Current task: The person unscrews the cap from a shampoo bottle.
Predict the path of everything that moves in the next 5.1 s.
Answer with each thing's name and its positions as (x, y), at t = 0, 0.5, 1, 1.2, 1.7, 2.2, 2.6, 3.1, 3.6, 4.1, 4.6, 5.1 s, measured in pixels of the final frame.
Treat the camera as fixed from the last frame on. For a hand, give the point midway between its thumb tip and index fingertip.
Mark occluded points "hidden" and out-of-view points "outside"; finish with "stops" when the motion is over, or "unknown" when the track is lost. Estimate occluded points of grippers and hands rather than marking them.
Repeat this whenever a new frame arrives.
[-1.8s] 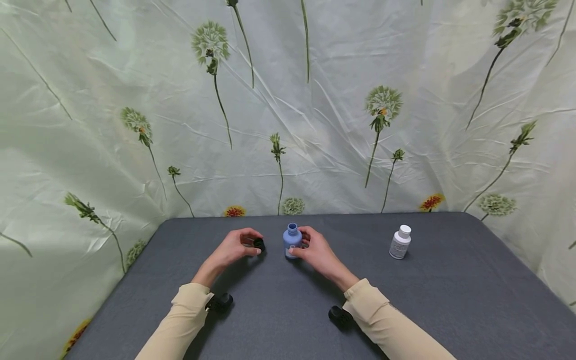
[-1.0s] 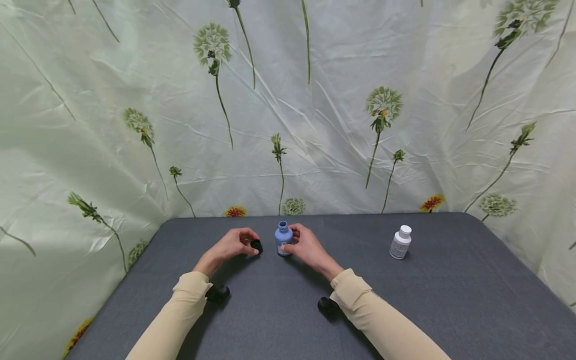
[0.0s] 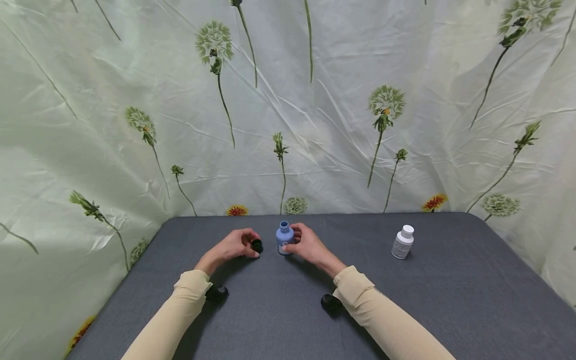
left hand: (256, 249) (249, 245) (255, 250) (262, 253) (283, 253) (307, 256) (326, 256) (343, 253) (358, 252) (366, 250) (371, 245) (384, 233)
right hand: (283, 238) (290, 240) (297, 242) (301, 245) (317, 255) (342, 264) (363, 270) (386, 274) (407, 273) (419, 264) (419, 255) (412, 248)

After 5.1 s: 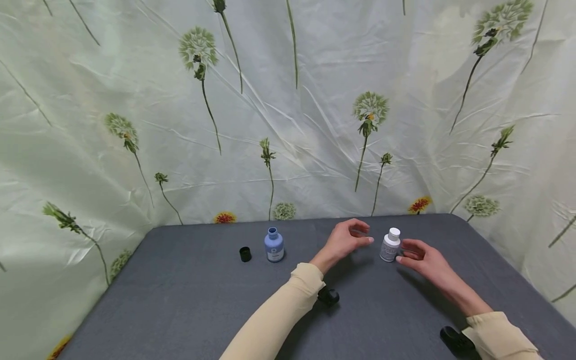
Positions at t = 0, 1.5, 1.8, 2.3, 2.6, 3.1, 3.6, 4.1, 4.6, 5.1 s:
white bottle: (390, 248) (390, 249) (390, 249) (389, 248) (386, 248) (380, 249) (368, 248) (352, 245) (340, 243) (331, 245)
white cap: (394, 233) (395, 233) (394, 233) (393, 232) (391, 231) (383, 231) (370, 229) (353, 225) (342, 224) (333, 225)
left hand: (371, 236) (395, 236) (395, 236) (394, 234) (391, 233) (383, 232) (371, 230) (353, 226) (341, 224) (332, 227)
right hand: (399, 250) (389, 249) (388, 250) (388, 249) (385, 248) (379, 248) (367, 246) (351, 243) (338, 242) (329, 243)

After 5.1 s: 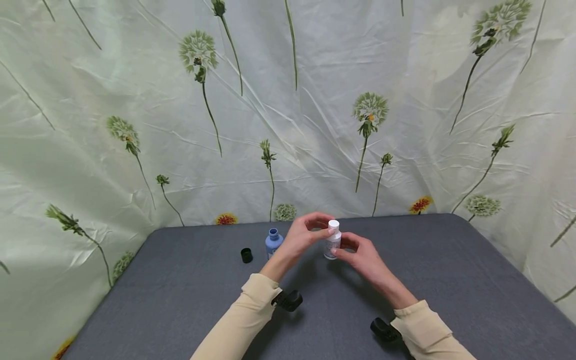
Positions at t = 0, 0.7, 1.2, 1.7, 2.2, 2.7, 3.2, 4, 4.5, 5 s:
white bottle: (332, 245) (324, 252) (321, 259) (321, 268) (322, 274) (324, 269) (322, 270) (323, 269) stops
white cap: (334, 225) (324, 232) (320, 239) (320, 248) (318, 253) (314, 251) (315, 252) (313, 252) stops
left hand: (333, 227) (324, 233) (319, 240) (319, 249) (318, 253) (317, 250) (319, 253) (315, 253) (312, 250) (311, 254)
right hand: (330, 244) (321, 251) (317, 258) (317, 267) (318, 272) (319, 268) stops

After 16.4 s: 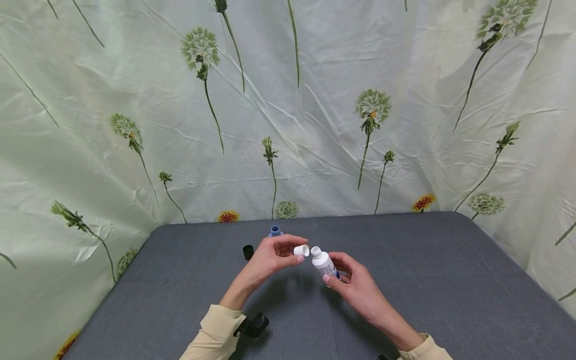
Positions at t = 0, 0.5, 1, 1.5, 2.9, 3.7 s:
white bottle: (325, 267) (326, 266) (329, 263) (331, 263) (342, 256) (362, 247)
white cap: (301, 251) (302, 250) (300, 251) (302, 256) (311, 256) (331, 254)
left hand: (303, 252) (304, 253) (303, 256) (304, 259) (313, 260) (332, 258)
right hand: (321, 267) (321, 265) (323, 264) (326, 263) (338, 254) (359, 247)

